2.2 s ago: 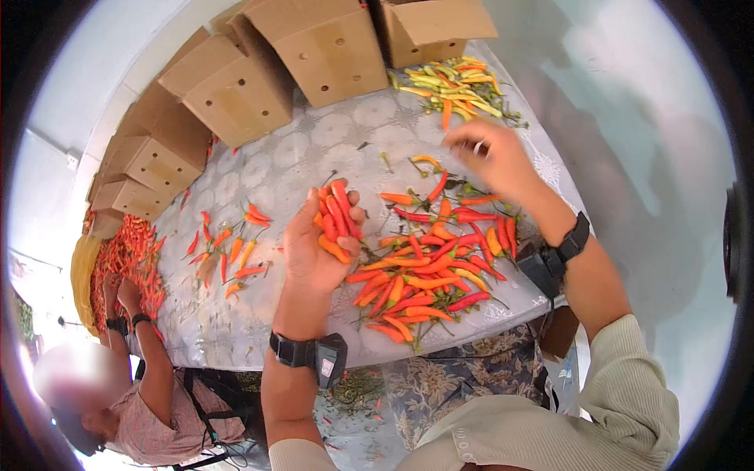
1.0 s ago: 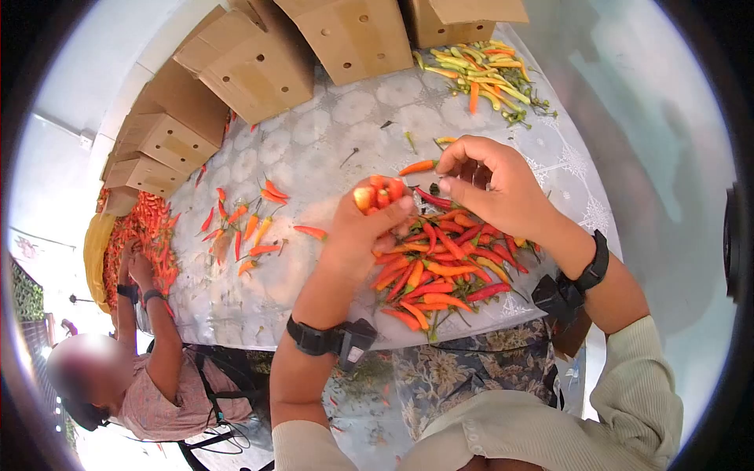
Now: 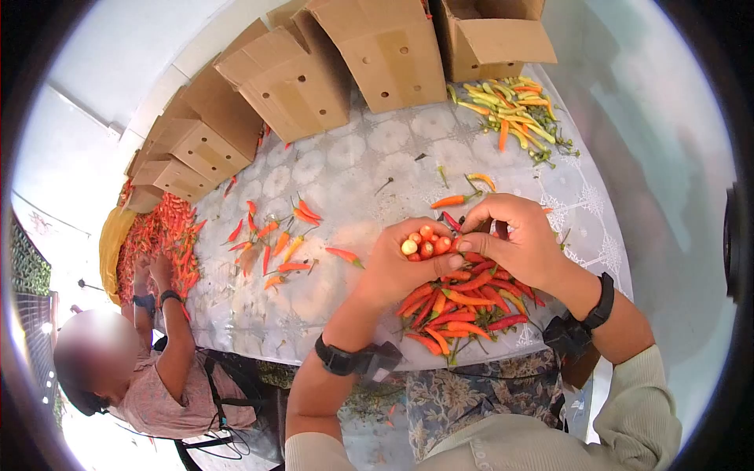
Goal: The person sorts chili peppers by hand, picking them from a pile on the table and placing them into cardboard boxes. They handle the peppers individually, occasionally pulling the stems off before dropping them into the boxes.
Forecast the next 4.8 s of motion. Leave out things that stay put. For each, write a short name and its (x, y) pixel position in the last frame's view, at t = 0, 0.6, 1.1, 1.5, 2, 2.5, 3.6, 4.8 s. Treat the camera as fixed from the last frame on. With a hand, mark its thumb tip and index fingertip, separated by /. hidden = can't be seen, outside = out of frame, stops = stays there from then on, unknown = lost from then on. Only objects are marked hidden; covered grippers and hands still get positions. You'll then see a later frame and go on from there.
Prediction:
bunch of red and orange chili peppers: (424, 244) (414, 241) (355, 217) (372, 231) (370, 237) (400, 224) (420, 223) (427, 222)
orange chili pepper: (448, 201) (448, 201) (448, 201) (448, 201) (448, 201) (426, 243) (444, 229) hidden
left hand: (457, 263)/(449, 243) (441, 256)/(440, 241) (379, 213)/(374, 210) (399, 228)/(388, 224) (395, 236)/(386, 231) (423, 224)/(420, 219) (444, 239)/(444, 216) (454, 244)/(437, 207)
right hand: (464, 244)/(472, 231) (479, 205)/(476, 213) (507, 196)/(502, 172) (469, 217)/(470, 204) (481, 211)/(482, 198) (448, 231)/(455, 222) (567, 128)/(564, 128) (440, 238)/(448, 222)

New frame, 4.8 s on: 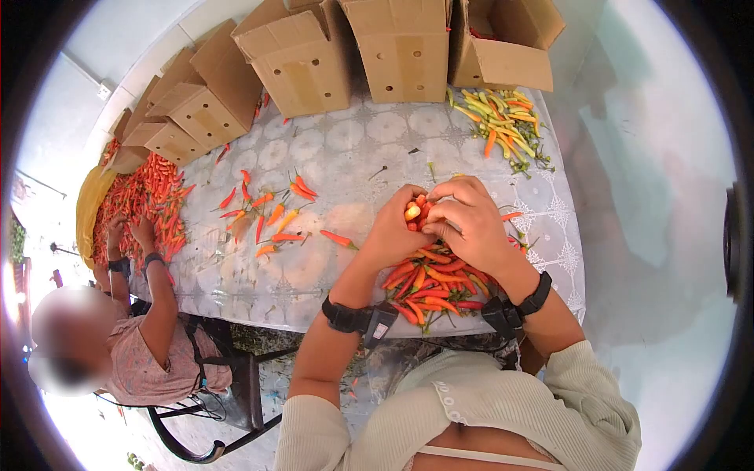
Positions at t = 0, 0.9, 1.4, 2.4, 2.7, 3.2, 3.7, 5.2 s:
bunch of red and orange chili peppers: (417, 212) (410, 210) (413, 215) (371, 197) (381, 202) (377, 198) (390, 201) (393, 199)
dark red chili pepper: (433, 222) (433, 222) (433, 222) (433, 222) (433, 222) (433, 222) (428, 213) (426, 206)
left hand: (438, 233)/(427, 201) (436, 227)/(426, 203) (436, 238)/(429, 212) (386, 191)/(384, 183) (398, 195)/(396, 190) (393, 191)/(393, 188) (409, 200)/(406, 195) (417, 210)/(406, 196)
right hand: (430, 228)/(438, 216) (442, 208)/(446, 205) (444, 206)/(447, 208) (442, 232)/(447, 220) (442, 231)/(446, 222) (457, 235)/(460, 226) (451, 213)/(453, 202) (567, 163)/(567, 158)

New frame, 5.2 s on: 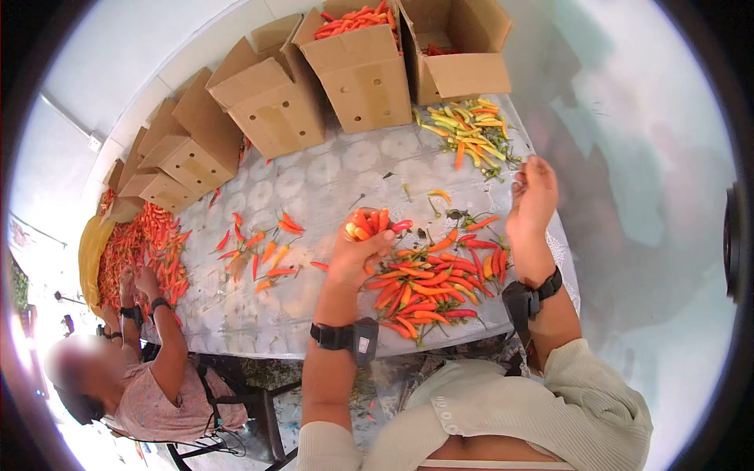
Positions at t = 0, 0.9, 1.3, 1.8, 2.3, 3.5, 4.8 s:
bunch of red and orange chili peppers: (368, 224) (369, 224) (361, 222) (362, 227) (375, 230) (389, 235) (388, 234)
dark red chili pepper: (402, 226) (518, 136) outside hidden hidden hidden hidden
orange chili pepper: (443, 243) (443, 243) (443, 243) (443, 243) (428, 229) (412, 240) (407, 235)
left hand: (391, 231)/(380, 219) (389, 230)/(383, 217) (377, 227)/(376, 216) (363, 211)/(372, 207) (367, 215)/(385, 215) (406, 245)/(400, 233) (408, 243)/(401, 230)
right hand: (532, 159)/(533, 155) (527, 157)/(541, 145) (548, 5)/outside (452, 206)/(457, 199) (441, 236)/(440, 225) (415, 229)/(414, 217) (517, 147)/(516, 145)

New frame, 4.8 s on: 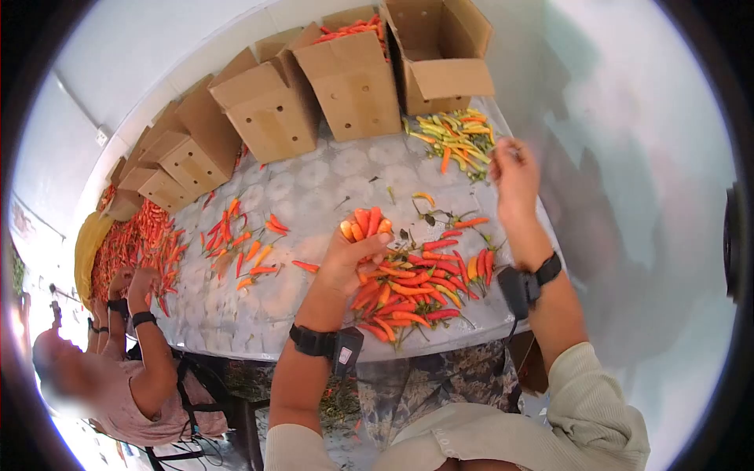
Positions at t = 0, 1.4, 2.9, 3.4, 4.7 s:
left hand: (385, 236)/(379, 223) (390, 241)/(389, 228) (355, 219)/(369, 214) (355, 216)/(375, 214) (393, 239)/(392, 229)
right hand: (499, 143)/(498, 142) (405, 222)/(405, 226) (445, 224)/(439, 210) (432, 253)/(425, 239) (405, 228)/(412, 224)

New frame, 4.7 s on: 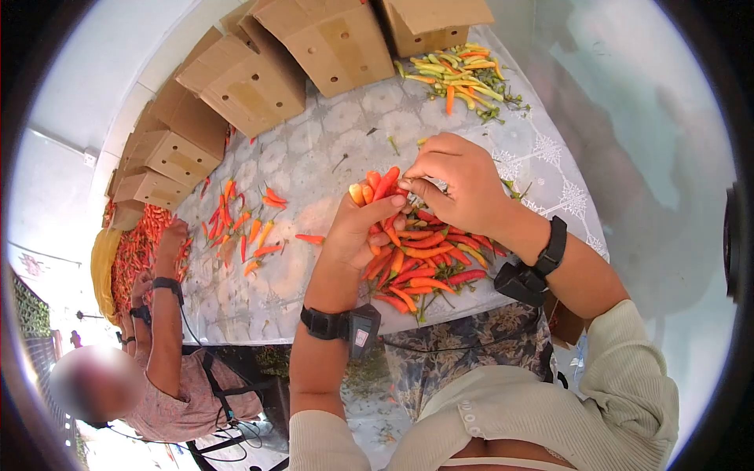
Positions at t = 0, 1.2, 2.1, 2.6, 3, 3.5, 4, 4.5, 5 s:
bunch of red and orange chili peppers: (377, 190) (377, 191) (341, 184) (347, 185) (361, 190) (366, 190) (201, 53) outside hidden
long red chili pepper: hidden hidden hidden (419, 187) (400, 187) (380, 200) (239, 20) hidden hidden
left hand: (398, 197)/(397, 185) (396, 200)/(399, 187) (344, 179)/(352, 166) (346, 177)/(359, 168) (363, 179)/(373, 170) (371, 189)/(377, 177) (233, 22)/(207, 27) outside (306, 112)/(310, 120)
right hand: (411, 183)/(418, 177) (419, 184)/(427, 180) (440, 206)/(431, 198) (426, 153)/(421, 154) (421, 162)/(421, 154) (413, 191)/(415, 174) (416, 223)/(413, 214) (414, 218)/(416, 212) (441, 166)/(440, 161)

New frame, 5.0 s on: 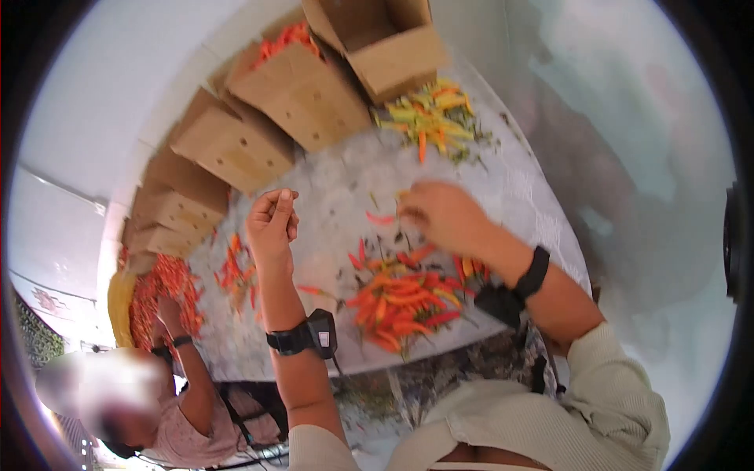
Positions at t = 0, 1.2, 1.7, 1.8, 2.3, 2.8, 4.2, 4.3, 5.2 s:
small red chili pepper: (381, 219) (368, 238) (370, 247) (370, 249) (380, 265) (368, 251) hidden hidden hidden
left hand: (286, 190)/(291, 194) (379, 244)/(371, 230) (382, 252)/(378, 241) (382, 254)/(378, 243) (385, 270)/(385, 259) (383, 252)/(379, 246) (367, 255)/(361, 244) (364, 250)/(359, 241) (357, 247)/(353, 243)
right hand: (409, 223)/(409, 217) (390, 238)/(389, 229) (389, 247)/(393, 242) (390, 248)/(394, 244) (394, 264)/(399, 260) (393, 253)/(400, 246) (422, 219)/(417, 202) (421, 228)/(418, 210) (404, 272)/(402, 262)

